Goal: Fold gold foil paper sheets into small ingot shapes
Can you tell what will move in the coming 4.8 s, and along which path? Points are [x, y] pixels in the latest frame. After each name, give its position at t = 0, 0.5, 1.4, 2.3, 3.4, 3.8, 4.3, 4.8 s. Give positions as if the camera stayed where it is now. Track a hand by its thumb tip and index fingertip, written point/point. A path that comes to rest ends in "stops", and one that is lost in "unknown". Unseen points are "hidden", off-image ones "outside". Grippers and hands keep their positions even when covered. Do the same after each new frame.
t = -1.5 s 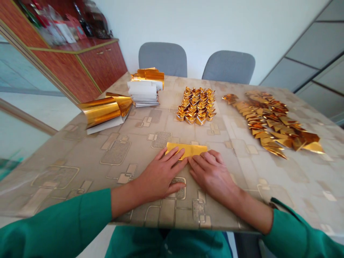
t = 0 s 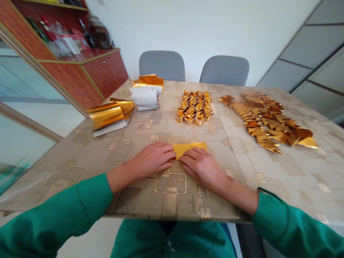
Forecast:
gold foil paper sheet: [187, 149] [185, 151] [184, 153] [181, 156] [180, 156] [182, 155] [187, 154] [186, 155]
left hand: [173, 163]/[175, 159] [165, 170]/[173, 163] [172, 161]/[174, 162] [177, 156]/[174, 155] [164, 163]/[170, 161] [173, 168]/[181, 163] [172, 167]/[182, 160] [169, 160]/[178, 153]
right hand: [184, 164]/[184, 163] [191, 164]/[191, 166] [181, 163]/[186, 166] [181, 159]/[187, 164] [182, 158]/[186, 161] [181, 157]/[185, 159] [186, 166]/[187, 167] [186, 169]/[186, 167]

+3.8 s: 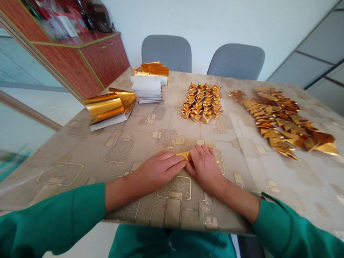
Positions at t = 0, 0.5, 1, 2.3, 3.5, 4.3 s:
gold foil paper sheet: [187, 156] [192, 155] [191, 155] [191, 155] [201, 154] [192, 165]
left hand: [177, 170]/[186, 165] [175, 168]/[186, 161] [172, 160]/[183, 153] [184, 163]/[182, 164] [178, 153]/[182, 153] [183, 153]/[186, 158]
right hand: [186, 158]/[190, 160] [191, 168]/[191, 169] [190, 171]/[191, 169] [192, 169]/[190, 165] [210, 163]/[207, 156] [200, 173]/[191, 169]

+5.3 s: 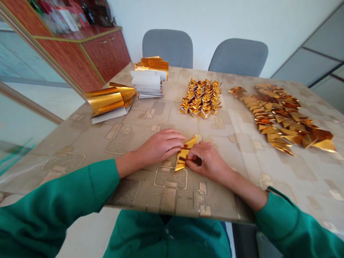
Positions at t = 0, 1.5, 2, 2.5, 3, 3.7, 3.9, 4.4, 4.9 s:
left hand: [183, 152]/[185, 151] [173, 180]/[183, 173] [170, 182]/[183, 174] [178, 178]/[184, 172] [178, 172]/[183, 169] [179, 156]/[180, 157] [179, 153]/[183, 149] [179, 154]/[178, 155] [161, 159]/[171, 156]
right hand: [190, 160]/[192, 163] [185, 160]/[191, 161] [194, 172]/[190, 167] [191, 172]/[190, 170] [203, 166]/[199, 163] [194, 149]/[194, 150] [194, 150]/[195, 146] [195, 150]/[194, 150] [180, 159]/[191, 153]

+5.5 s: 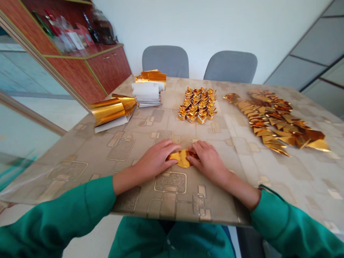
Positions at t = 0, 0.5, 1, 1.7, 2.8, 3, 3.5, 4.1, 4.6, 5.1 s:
gold foil paper sheet: [182, 158] [185, 159] [185, 156] [188, 162] [185, 159] stops
right hand: [188, 156]/[191, 155] [193, 153]/[193, 156] [194, 154]/[195, 158] [196, 168]/[191, 168] [188, 156]/[189, 155] [188, 155]/[190, 155] [187, 156]/[189, 155] [188, 157]/[189, 157] [190, 159]/[189, 156] [195, 158]/[191, 156]

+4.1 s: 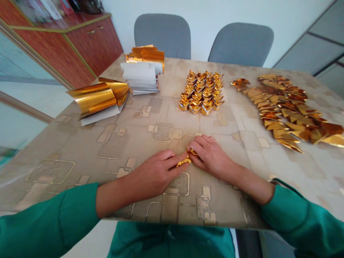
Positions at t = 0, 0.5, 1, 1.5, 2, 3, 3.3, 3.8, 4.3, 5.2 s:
gold foil paper sheet: [188, 158] [189, 157] [189, 156] [188, 156] [187, 155] [192, 149] [190, 141] [194, 144] [191, 136] [189, 147]
left hand: [175, 173]/[189, 165] [173, 173]/[185, 166] [173, 177]/[185, 168] [172, 182]/[184, 168] [186, 160]/[183, 151] [188, 149]/[187, 150] [185, 141]/[183, 145] [192, 146]/[189, 147] [191, 140]/[186, 138] [187, 146]/[187, 142]
right hand: [189, 154]/[191, 154] [193, 156]/[191, 153] [198, 155]/[193, 153] [193, 148]/[191, 148] [194, 150]/[192, 149] [197, 147]/[198, 148] [217, 126]/[214, 125] [204, 139]/[208, 142] [194, 151]/[198, 154] [199, 156]/[191, 158]

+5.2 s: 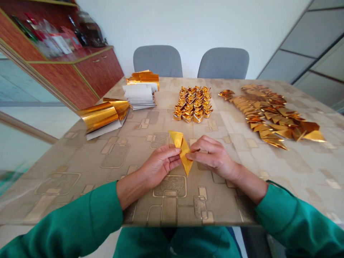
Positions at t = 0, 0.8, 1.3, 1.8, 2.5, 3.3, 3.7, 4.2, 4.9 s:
gold foil paper sheet: [183, 150] [181, 143] [179, 143] [180, 147] [178, 141] [180, 143] [176, 141] stops
left hand: [182, 150]/[181, 147] [184, 151]/[178, 151] [180, 146]/[176, 148] [181, 147]/[175, 147] [182, 148]/[172, 145] [184, 150]/[183, 149] [180, 146]/[177, 145] [182, 148]/[180, 147] [182, 147]/[178, 144]
right hand: [192, 157]/[185, 160] [187, 150]/[193, 153] [186, 156]/[184, 154] [184, 160]/[181, 158] [185, 151]/[192, 152] [182, 155]/[190, 149] [183, 152]/[190, 152] [183, 152]/[190, 156] [183, 151]/[189, 157]

